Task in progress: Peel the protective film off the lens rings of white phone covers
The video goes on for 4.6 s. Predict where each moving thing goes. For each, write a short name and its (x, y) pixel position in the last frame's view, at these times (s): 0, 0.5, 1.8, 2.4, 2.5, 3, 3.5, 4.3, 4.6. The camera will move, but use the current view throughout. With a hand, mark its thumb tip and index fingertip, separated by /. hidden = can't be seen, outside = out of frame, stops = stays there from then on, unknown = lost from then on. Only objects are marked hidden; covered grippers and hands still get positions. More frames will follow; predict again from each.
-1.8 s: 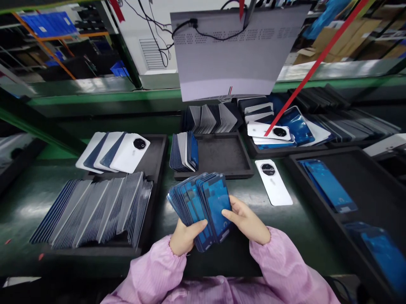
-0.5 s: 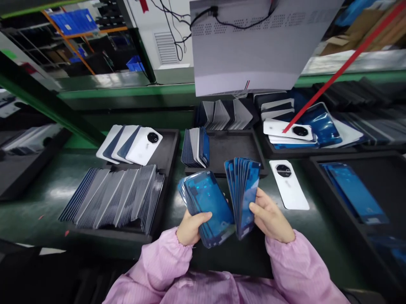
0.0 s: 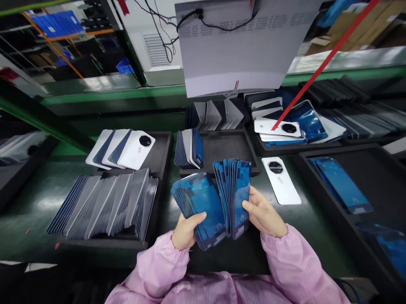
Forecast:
stack of phone back covers: (208, 205) (210, 201) (210, 203) (212, 201) (211, 203) (210, 201) (209, 204) (216, 213) (218, 204)
left hand: (206, 213)/(204, 198) (205, 209)/(203, 198) (205, 209)/(203, 198) (203, 205)/(202, 194) (204, 207)/(204, 197) (205, 205)/(201, 191) (198, 200)/(201, 191) (227, 238)/(195, 186) (226, 220)/(206, 189)
right hand: (242, 201)/(236, 188) (240, 205)/(235, 187) (236, 207)/(231, 188) (239, 206)/(234, 187) (234, 209)/(229, 188) (233, 209)/(228, 187) (230, 213)/(226, 191) (226, 221)/(230, 193) (215, 216)/(220, 191)

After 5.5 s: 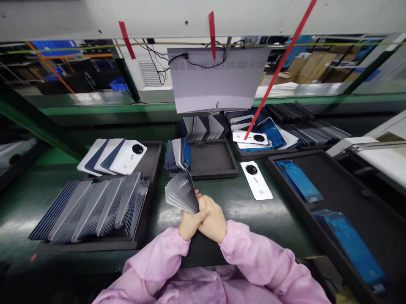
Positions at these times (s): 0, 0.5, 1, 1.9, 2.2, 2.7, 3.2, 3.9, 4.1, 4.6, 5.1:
stack of phone back covers: (182, 193) (195, 214) (196, 217) (205, 207) (205, 206) (201, 202) (202, 204) (204, 206) (205, 207) (206, 208) (194, 199)
white phone cover: hidden (197, 216) (201, 220) (210, 213) (209, 213) (204, 208) (204, 210) (207, 212) (208, 213) (208, 214) (213, 197)
clear protective lens film: hidden hidden hidden hidden hidden (208, 230) (205, 219) (205, 181) (204, 185) (204, 188) hidden
left hand: (207, 209)/(198, 192) (190, 225)/(210, 209) (190, 227)/(213, 220) (213, 224)/(212, 215) (212, 222)/(212, 213) (208, 216)/(213, 207) (208, 217)/(213, 207) (210, 220)/(213, 213) (211, 221)/(213, 213) (211, 221)/(214, 215) (209, 219)/(213, 209)
right hand: (195, 212)/(192, 202) (212, 195)/(212, 184) (204, 198)/(196, 190) (212, 185)/(212, 183) (211, 183)/(211, 187) (213, 230)/(215, 238) (212, 215)/(215, 228) (218, 178)/(216, 177) (212, 182)/(211, 182) (208, 183)/(206, 186) (222, 167)/(222, 164)

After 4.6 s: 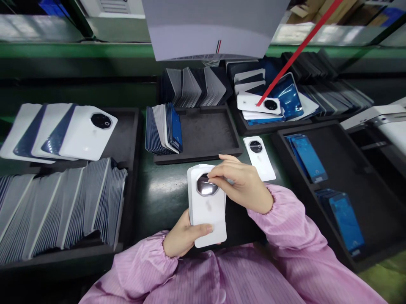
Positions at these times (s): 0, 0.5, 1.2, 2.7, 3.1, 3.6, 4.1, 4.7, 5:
stack of phone back covers: (207, 205) (192, 197) (193, 196) (197, 196) (200, 197) (201, 198) (201, 198) (192, 198) (193, 196)
white phone cover: (209, 207) (217, 193) (226, 203) stops
white phone cover: hidden hidden (200, 198) (203, 195) (205, 197) (207, 199) (206, 198) (210, 200) (257, 164)
left hand: (216, 227)/(217, 212) (214, 228)/(216, 208) (206, 218)/(204, 197) (205, 217)/(207, 199) (208, 218)/(209, 201) (208, 220)/(208, 199) (209, 221)/(209, 202) (211, 223)/(210, 201) (205, 219)/(208, 202)
right hand: (211, 178)/(209, 182) (234, 156)/(232, 149) (221, 171)/(218, 166) (220, 253)/(230, 266) (229, 172)/(219, 178) (221, 168)/(215, 174) (216, 169)/(210, 176) (209, 176)/(208, 156) (271, 134)/(265, 130)

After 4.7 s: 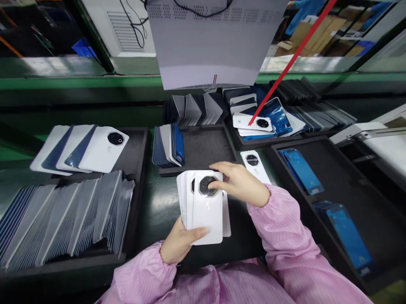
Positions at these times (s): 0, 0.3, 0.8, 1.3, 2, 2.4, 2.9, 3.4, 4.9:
stack of phone back covers: (192, 207) (193, 205) (191, 205) (190, 203) (194, 205) (195, 205) (195, 206) (196, 206) (183, 201)
white phone cover: (208, 208) (244, 174) (219, 213) (219, 213) (219, 213) (219, 213) (219, 213) (219, 213) hidden
white phone cover: hidden (197, 204) (196, 205) (200, 206) (198, 205) (199, 205) (199, 206) (199, 206) (215, 211)
clear protective lens film: hidden hidden hidden hidden hidden (218, 255) (206, 187) (199, 184) hidden
left hand: (209, 230)/(208, 210) (203, 225)/(206, 211) (203, 224)/(203, 208) (204, 221)/(203, 208) (205, 225)/(208, 213) (204, 225)/(207, 214) (205, 226)/(208, 212) (205, 226)/(206, 212) (196, 220)/(194, 203)
right hand: (207, 186)/(206, 169) (256, 149)/(253, 146) (217, 182)/(216, 177) (204, 181)/(206, 180) (228, 256)/(233, 266) (223, 243)/(229, 254) (218, 183)/(216, 190) (207, 179)/(207, 182) (218, 189)/(220, 187)

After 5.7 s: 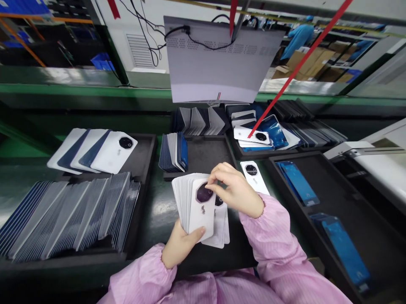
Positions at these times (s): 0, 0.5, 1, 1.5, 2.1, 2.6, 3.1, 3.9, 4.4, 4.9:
stack of phone back covers: (193, 207) (194, 207) (195, 207) (198, 210) (199, 211) (189, 209) (185, 204) (193, 208) stops
white phone cover: (202, 210) (199, 207) (199, 207) (203, 211) (204, 212) (209, 208) (216, 217) (221, 221) stops
white phone cover: hidden hidden hidden hidden hidden hidden (191, 203) (199, 207) stops
clear protective lens film: hidden hidden (210, 248) (205, 194) (205, 191) hidden hidden hidden hidden hidden
left hand: (205, 226)/(204, 214) (203, 227)/(205, 209) (204, 227)/(207, 214) (207, 231)/(209, 216) (208, 233)/(209, 217) (207, 235)/(210, 219) (197, 220)/(198, 207) (203, 223)/(204, 208) (204, 222)/(207, 214) (205, 224)/(207, 213)
right hand: (207, 184)/(210, 188) (215, 246)/(215, 255) (218, 236)/(224, 249) (213, 190)/(212, 196) (211, 184)/(209, 189) (213, 181)/(213, 172) (216, 195)/(216, 189) (205, 218)/(208, 223) (221, 259)/(231, 266) (220, 217)/(216, 229)

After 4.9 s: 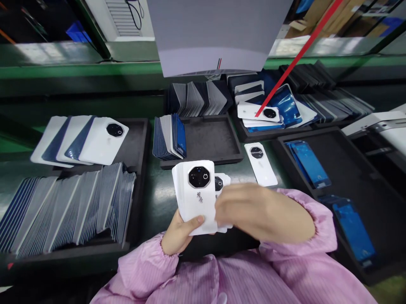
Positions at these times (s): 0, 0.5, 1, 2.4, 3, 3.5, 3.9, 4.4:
stack of phone back covers: (195, 198) (198, 199) (198, 199) (185, 199) (183, 196) (192, 197) stops
white phone cover: (200, 198) (203, 200) (202, 199) (207, 192) (220, 202) stops
left hand: (206, 216)/(209, 204) (208, 219)/(209, 208) (208, 218)/(209, 207) (205, 221)/(207, 205) (196, 211)/(199, 198) (203, 215)/(205, 202) (200, 214)/(206, 204) (201, 214)/(207, 208)
right hand: (222, 214)/(217, 227) (211, 175)/(210, 180) (206, 172)/(204, 178) (214, 160)/(215, 156) (216, 169)/(215, 164) (202, 172)/(206, 173) (210, 255)/(214, 261) (220, 242)/(231, 258)

